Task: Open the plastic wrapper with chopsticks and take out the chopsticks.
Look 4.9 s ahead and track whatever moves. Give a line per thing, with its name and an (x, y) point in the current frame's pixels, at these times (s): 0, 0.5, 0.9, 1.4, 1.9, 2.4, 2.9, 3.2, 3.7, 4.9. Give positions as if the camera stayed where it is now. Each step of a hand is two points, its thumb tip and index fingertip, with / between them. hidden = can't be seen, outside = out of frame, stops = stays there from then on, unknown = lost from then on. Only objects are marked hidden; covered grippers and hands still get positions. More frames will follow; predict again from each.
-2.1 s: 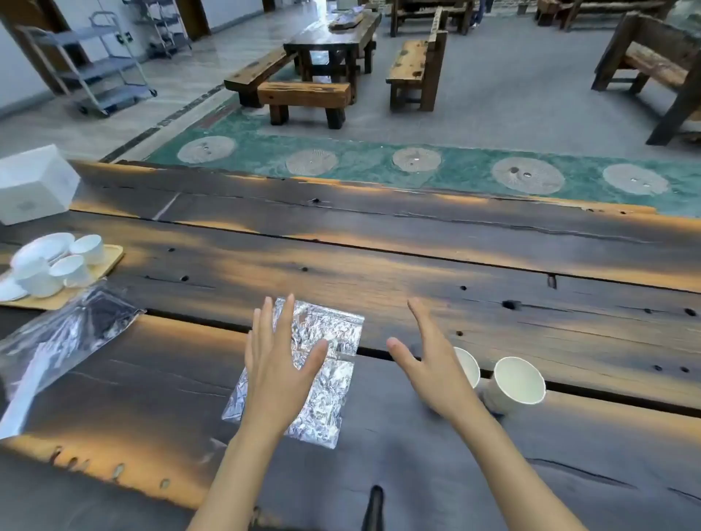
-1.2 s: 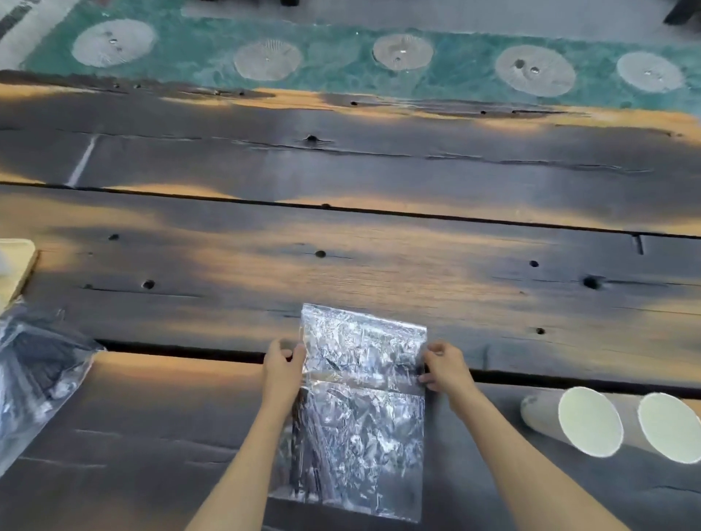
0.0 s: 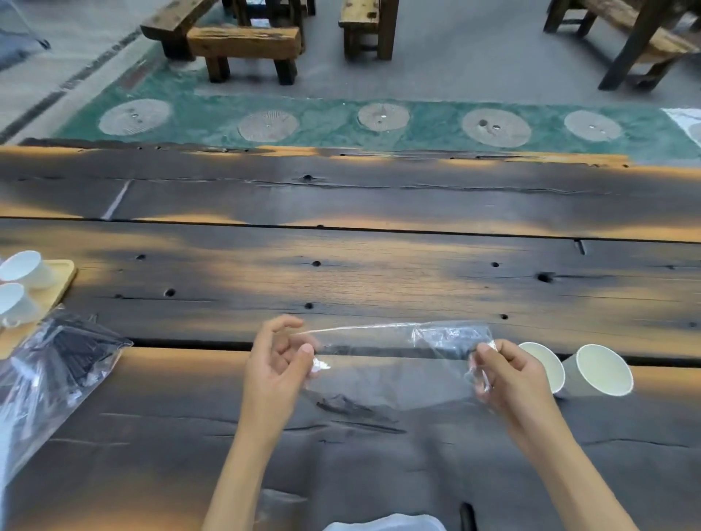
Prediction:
clear plastic wrapper: (394, 370) (380, 435) (428, 470) (419, 487) (433, 438) (414, 419) (412, 380) (407, 373) (408, 398) (515, 329)
bunch of black chopsticks: (348, 407) (372, 450) (405, 509) (405, 500) (404, 491) (366, 489) (383, 446) (409, 424) (416, 444) (430, 366)
left hand: (308, 347)/(303, 326) (339, 379)/(327, 350) (370, 408)/(352, 375) (387, 394)/(396, 397) (369, 400)/(382, 405) (390, 377)/(386, 388) (300, 327)/(314, 334) (304, 319)/(308, 299) (394, 319)/(378, 331) (443, 368)/(428, 339)
right hand: (476, 347)/(479, 363) (421, 377)/(417, 345) (389, 362)/(390, 370) (384, 394)/(385, 386) (422, 349)/(425, 371) (457, 332)/(464, 281) (495, 339)/(480, 351) (480, 336)/(494, 371) (462, 348)/(472, 381) (629, 249)/(596, 252)

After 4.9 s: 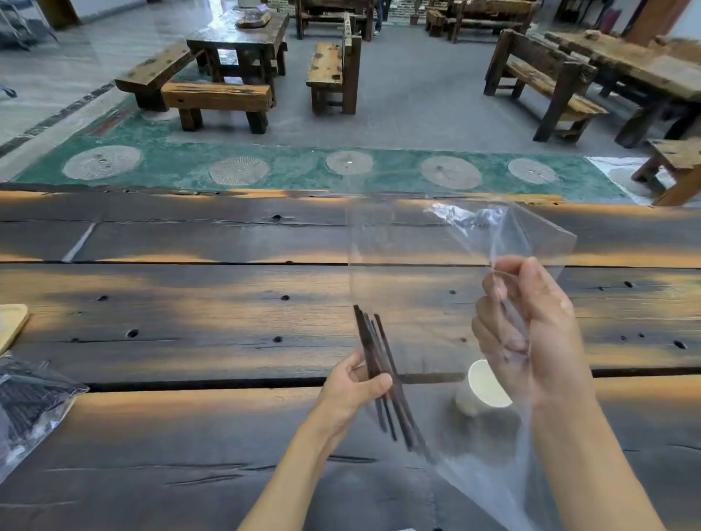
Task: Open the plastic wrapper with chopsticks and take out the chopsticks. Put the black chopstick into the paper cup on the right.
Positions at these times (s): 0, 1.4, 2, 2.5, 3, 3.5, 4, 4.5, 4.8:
clear plastic wrapper: (455, 339) (402, 420) (419, 439) (407, 437) (392, 436) (331, 433) (282, 418) (290, 412) (289, 406)
bunch of black chopsticks: (383, 378) (313, 410) (326, 407) (335, 403) (357, 387) (432, 299) (394, 397) (381, 434) (376, 433)
bunch of transparent chopsticks: (392, 394) (306, 436) (317, 441) (326, 431) (346, 400) (422, 308) (388, 408) (384, 442) (385, 441)
left hand: (398, 382)/(387, 359) (333, 408)/(330, 393) (351, 409)/(357, 372) (343, 370)/(342, 373) (323, 369)/(311, 371) (266, 383)/(267, 387) (228, 411)/(228, 410) (232, 415)/(220, 405) (288, 405)/(289, 392)
right hand: (520, 263)/(494, 266) (406, 366)/(385, 373) (363, 400)/(354, 403) (349, 382)/(342, 378) (361, 355)/(364, 367) (444, 285)/(443, 287) (393, 375)/(398, 374) (377, 402)/(384, 410) (393, 405)/(395, 409)

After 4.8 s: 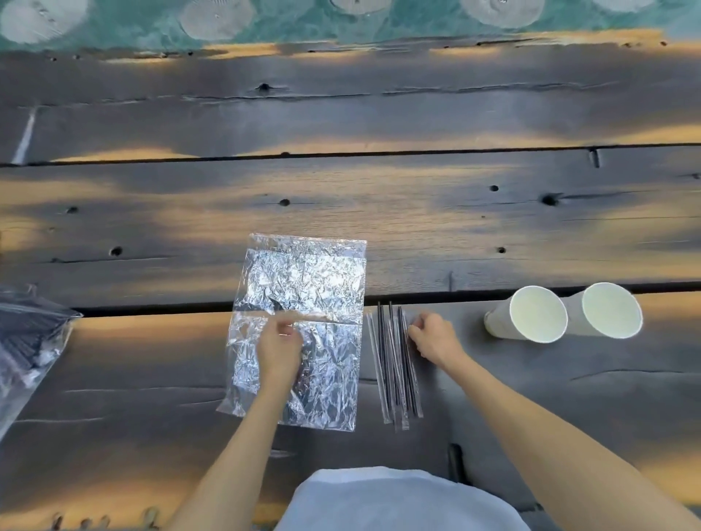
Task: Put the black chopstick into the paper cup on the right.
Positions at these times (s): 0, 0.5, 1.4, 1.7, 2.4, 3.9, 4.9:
bunch of black chopsticks: (395, 361) (395, 361) (397, 358) (405, 355) (416, 356) (479, 337) (698, 299)
left hand: (296, 334)/(296, 320) (379, 362)/(379, 361) (379, 359)/(376, 358) (388, 359)/(382, 359) (379, 348)/(380, 358) (448, 359)/(457, 387) (518, 365)/(528, 372)
right hand: (413, 330)/(416, 335) (429, 366)/(422, 370) (414, 361)/(419, 366) (414, 354)/(418, 354) (418, 348)/(427, 355) (489, 331)/(495, 339) outside

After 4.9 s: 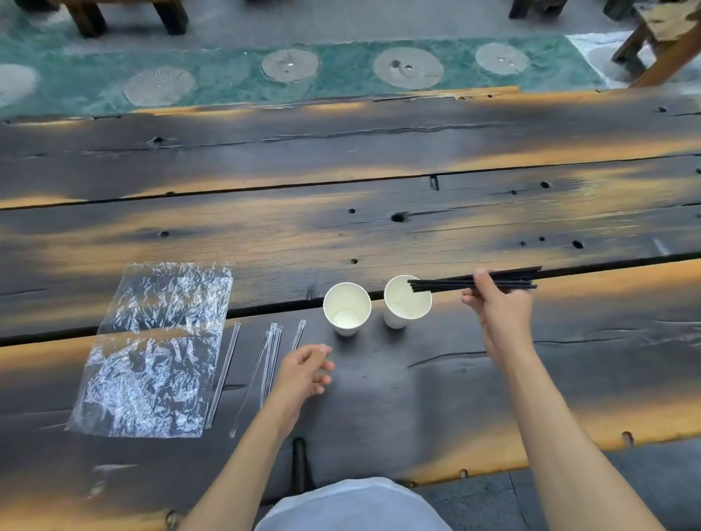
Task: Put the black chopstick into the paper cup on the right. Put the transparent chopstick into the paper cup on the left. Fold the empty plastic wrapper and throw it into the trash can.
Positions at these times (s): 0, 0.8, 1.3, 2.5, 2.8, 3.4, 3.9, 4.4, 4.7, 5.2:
clear plastic wrapper: (159, 348) (159, 348) (159, 348) (159, 348) (159, 348) (159, 348) (159, 348) (185, 343) (187, 349) (195, 338)
bunch of black chopsticks: (474, 281) (414, 303) (430, 302) stops
bunch of transparent chopsticks: (266, 367) (266, 368) (273, 376) (289, 346) (330, 340) (361, 304) (361, 294) stops
left hand: (323, 348)/(333, 354) (266, 374)/(239, 367) (266, 376)/(259, 362) (270, 380)/(284, 384) (296, 385)/(283, 356) (298, 406)/(274, 348) (231, 390)/(217, 361) (206, 400)/(202, 379) (118, 418)/(98, 416) (126, 428)/(114, 425)
right hand: (475, 272)/(479, 275) (409, 282)/(399, 280) (290, 368)/(282, 367) (278, 346)/(281, 343) (328, 332)/(326, 335) (357, 301)/(356, 300) (277, 298)/(262, 291) (241, 391)/(231, 388) (216, 398)/(219, 390) (251, 364)/(246, 361)

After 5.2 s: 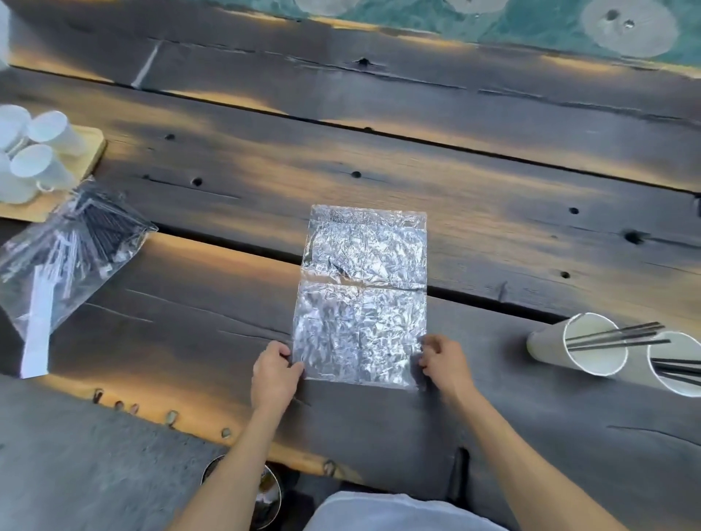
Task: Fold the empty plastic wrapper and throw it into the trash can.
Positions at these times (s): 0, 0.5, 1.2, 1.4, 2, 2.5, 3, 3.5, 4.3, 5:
clear plastic wrapper: (363, 296) (368, 294) (375, 292) (379, 303) (389, 318) (393, 327) (388, 326) (384, 323) (393, 335) (405, 334)
left hand: (299, 364)/(290, 358) (299, 290)/(292, 276) (323, 254)/(328, 249) (328, 259)/(332, 259) (315, 280)/(326, 277) (328, 313)/(321, 306) (313, 326)/(313, 315) (346, 341)/(347, 334) (375, 324)/(360, 308) (369, 307)/(368, 296)
right hand: (429, 351)/(421, 345) (441, 284)/(436, 283) (443, 233)/(450, 229) (439, 233)/(450, 229) (466, 286)/(458, 276) (480, 314)/(477, 296) (472, 344)/(468, 331) (441, 355)/(431, 349) (463, 324)/(450, 322) (447, 339)/(431, 335)

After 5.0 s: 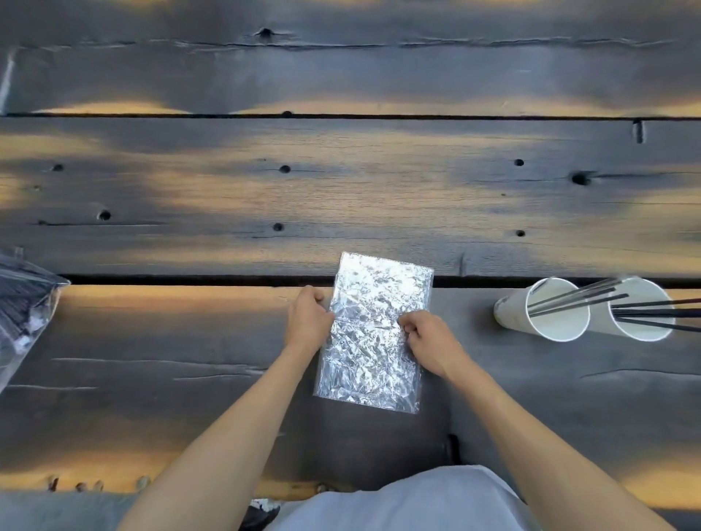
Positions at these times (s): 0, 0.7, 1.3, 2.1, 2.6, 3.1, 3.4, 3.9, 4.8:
clear plastic wrapper: (373, 332) (374, 335) (372, 344) (368, 356) (365, 355) (366, 361) (369, 363) (367, 380) outside
left hand: (329, 315)/(325, 304) (325, 319)/(323, 313) (320, 328)/(322, 323) (322, 318)/(322, 323) (325, 329)/(318, 310) (328, 364)/(335, 360) (321, 367)/(311, 370) (335, 391)/(319, 403) outside
right hand: (415, 331)/(399, 329) (436, 319)/(431, 302) (412, 312)/(407, 306) (428, 319)/(415, 320) (421, 334)/(416, 335) (403, 363)/(388, 361) (440, 360)/(431, 354) (425, 388)/(427, 394) outside

